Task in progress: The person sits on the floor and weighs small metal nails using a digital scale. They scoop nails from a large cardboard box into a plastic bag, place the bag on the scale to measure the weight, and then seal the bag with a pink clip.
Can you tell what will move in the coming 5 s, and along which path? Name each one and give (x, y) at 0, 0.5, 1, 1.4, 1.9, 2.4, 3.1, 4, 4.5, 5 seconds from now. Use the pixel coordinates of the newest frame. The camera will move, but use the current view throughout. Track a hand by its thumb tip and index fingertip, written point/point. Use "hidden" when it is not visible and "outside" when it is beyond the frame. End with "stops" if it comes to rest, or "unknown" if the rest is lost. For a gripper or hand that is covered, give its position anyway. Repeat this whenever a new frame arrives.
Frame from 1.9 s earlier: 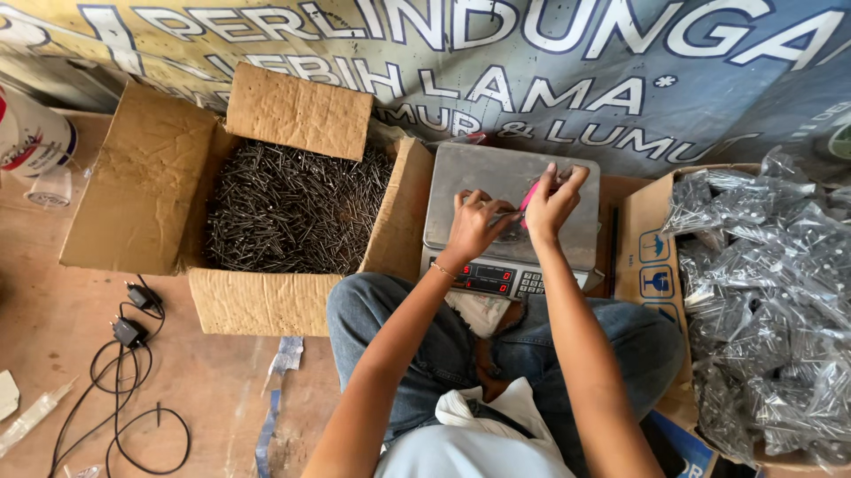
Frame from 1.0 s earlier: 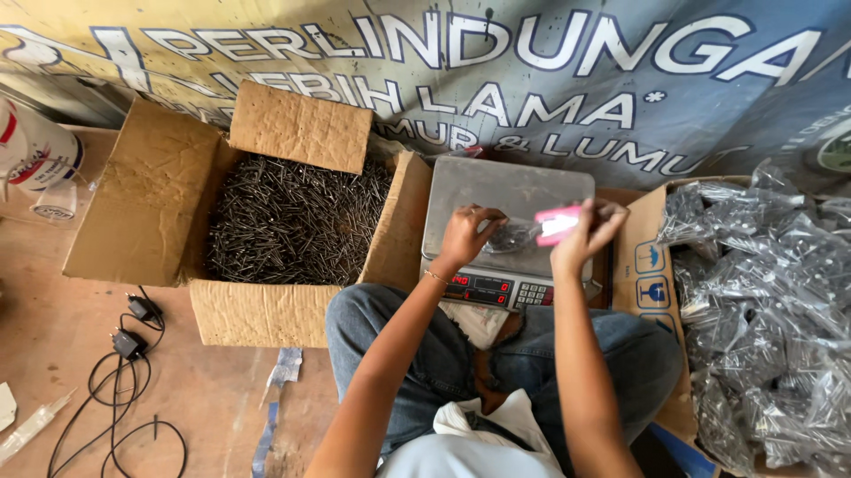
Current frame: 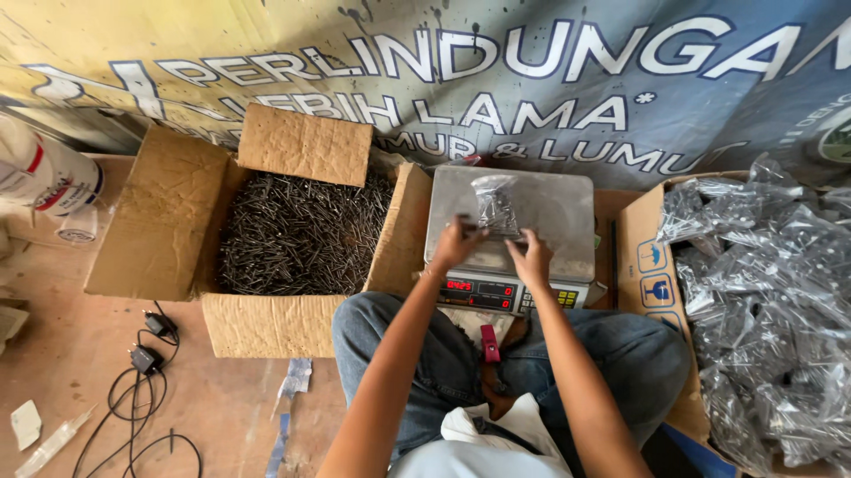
clear plastic bag of nails: (496, 207) (502, 220) (500, 221) (569, 258) outside outside hidden hidden hidden hidden
left hand: (500, 234)/(477, 217) (491, 235)/(493, 227) (505, 232)/(490, 232) (573, 278)/(554, 267) (839, 371)/(822, 341) outside (756, 289)/(762, 259) (486, 333)/(476, 315) (499, 340)/(486, 323) (493, 341)/(481, 329)
right hand: (501, 238)/(519, 227) (521, 226)/(527, 241) (490, 243)/(507, 245) (561, 280)/(577, 281) (841, 377)/outside outside (761, 301)/(785, 302) (498, 333)/(499, 334) (498, 328)/(496, 319) (502, 332)/(488, 313)

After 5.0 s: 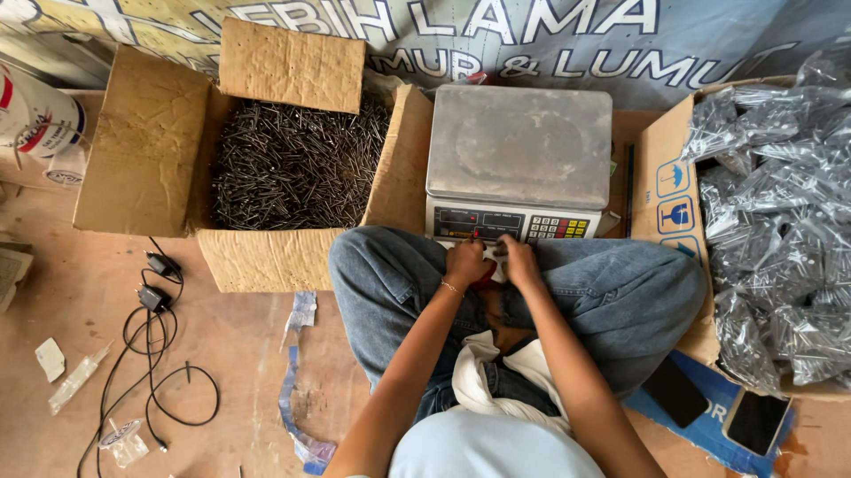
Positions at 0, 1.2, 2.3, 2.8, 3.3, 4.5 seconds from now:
clear plastic bag: (493, 251) (512, 189) (513, 134) (501, 167) (501, 197) (501, 197)
left hand: (498, 267)/(486, 256) (494, 189)/(494, 194) (508, 199)/(504, 192) (490, 202)/(488, 196) (489, 193)/(484, 191) (518, 229)/(493, 176)
right hand: (508, 259)/(494, 240) (513, 208)/(528, 182) (511, 202)/(532, 182) (495, 206)/(510, 188) (527, 194)/(527, 186) (498, 223)/(538, 195)

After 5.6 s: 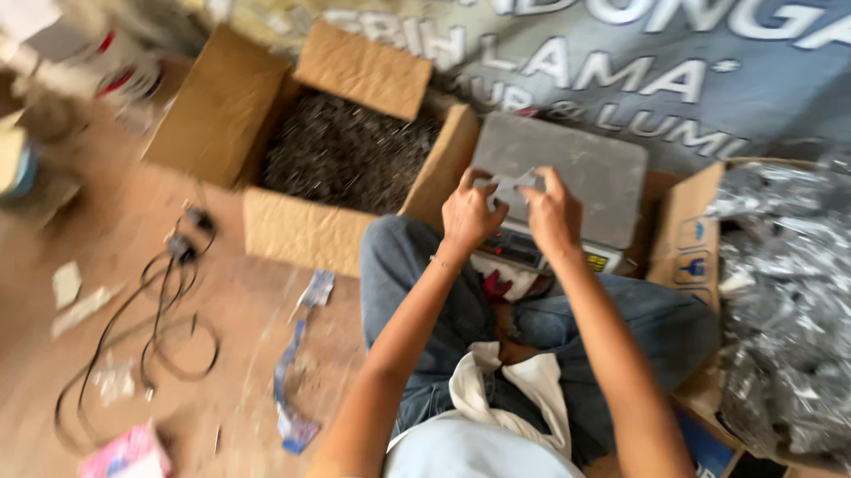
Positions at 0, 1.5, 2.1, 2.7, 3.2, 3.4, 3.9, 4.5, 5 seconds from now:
clear plastic bag: (512, 191) (326, 147) (327, 152) (327, 151) (338, 157) (342, 160) (353, 157) (339, 160) (339, 153)
left hand: (503, 209)/(501, 194) (320, 154)/(312, 134) (321, 155)/(317, 136) (321, 156)/(317, 139) (331, 168)/(328, 149) (338, 173)/(339, 154) (354, 163)/(353, 144) (337, 167)/(333, 146) (341, 160)/(338, 138)
right hand: (533, 207)/(520, 200) (365, 200)/(353, 172) (359, 215)/(361, 189) (373, 199)/(367, 192) (368, 171)/(358, 162) (356, 166)/(346, 160) (370, 160)/(356, 155) (372, 152)/(369, 145) (384, 220)/(371, 192)

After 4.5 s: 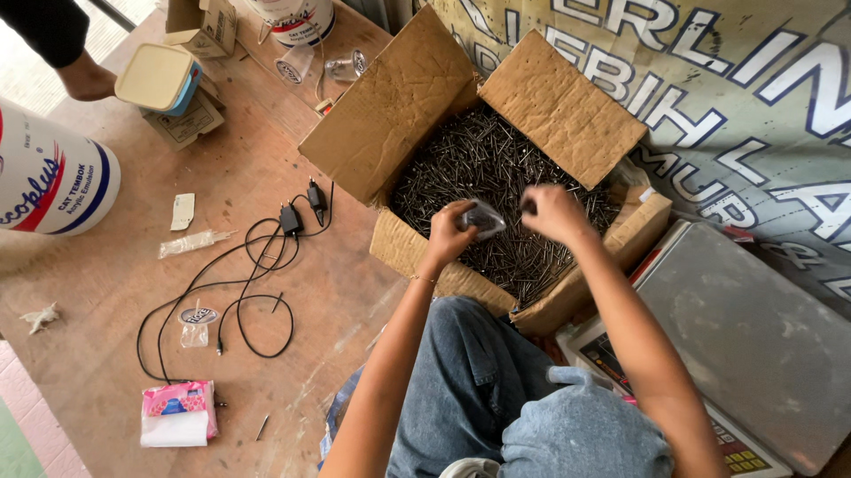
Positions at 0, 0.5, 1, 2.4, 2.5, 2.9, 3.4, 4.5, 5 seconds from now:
clear plastic bag: (484, 220) (490, 219) (492, 218) hidden hidden (475, 217) (471, 219) (499, 227) (506, 225)
left hand: (480, 229)/(483, 202) (489, 227)/(496, 201) (484, 226)/(492, 201) (498, 259)/(499, 245) (498, 257)/(499, 244) (476, 227)/(480, 200) (474, 223)/(481, 197) (498, 229)/(508, 214) (513, 236)/(516, 207)
right hand: (525, 226)/(523, 214) (499, 285)/(494, 246) (529, 244)/(521, 233) (490, 130)/(514, 137) (488, 133)/(505, 140) (495, 144)/(493, 155) (492, 228)/(484, 203) (529, 221)/(516, 210) (518, 231)/(506, 221)

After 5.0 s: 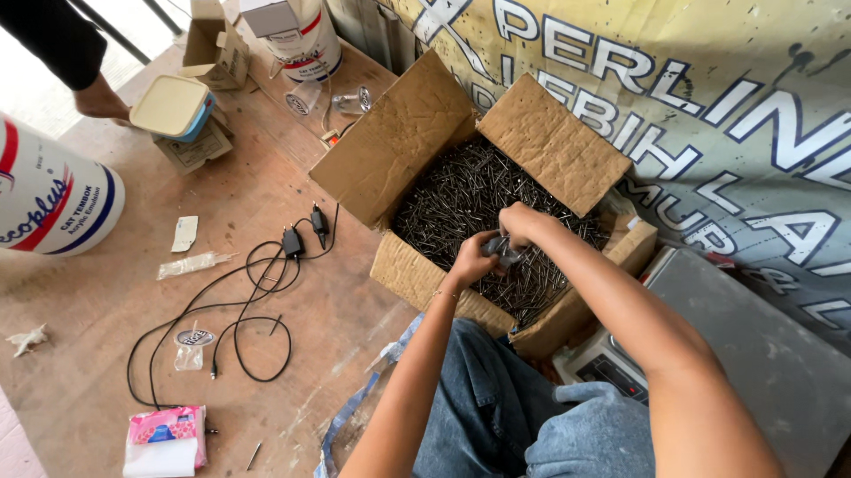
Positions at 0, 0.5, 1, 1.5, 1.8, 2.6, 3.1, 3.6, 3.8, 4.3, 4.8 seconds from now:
left hand: (509, 261)/(512, 234) (510, 259)/(508, 235) (512, 256)/(509, 235) (495, 250)/(507, 232) (495, 248)/(502, 234) (504, 246)/(513, 232) (516, 253)/(519, 235) (501, 253)/(514, 227) (502, 256)/(513, 230) (501, 249)/(507, 229) (497, 245)/(510, 238)
right hand: (513, 258)/(502, 248) (493, 250)/(483, 232) (490, 254)/(494, 244) (494, 238)/(506, 249) (516, 251)/(521, 246) (489, 287)/(522, 279) (516, 319)/(519, 306) (531, 287)/(526, 274) (508, 259)/(512, 243) (508, 246)/(503, 230) (493, 312)/(517, 265)

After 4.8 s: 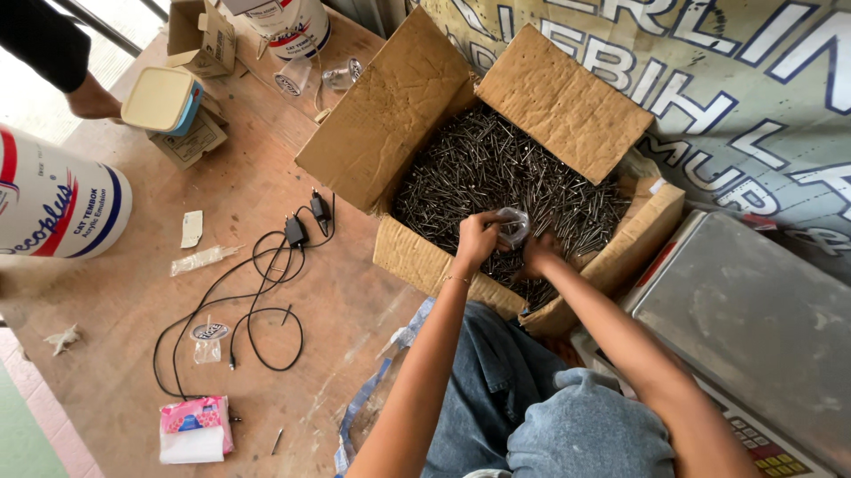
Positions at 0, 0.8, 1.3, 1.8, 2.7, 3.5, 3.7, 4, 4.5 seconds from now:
clear plastic bag: (512, 227) (516, 225) (515, 224) (509, 225) (510, 221) (503, 212) stops
left hand: (505, 224)/(519, 215) (520, 227)/(526, 204) (510, 227)/(522, 208) (514, 229)/(518, 207) (504, 227)/(509, 206) (496, 219)/(507, 196) stops
right hand: (507, 292)/(532, 240) (494, 296)/(481, 260) (537, 270)/(534, 254) (506, 236)/(500, 221) (528, 215)/(524, 209) (489, 277)/(467, 264) (492, 289)/(473, 266) (496, 295)/(476, 271) (495, 301)/(490, 295)

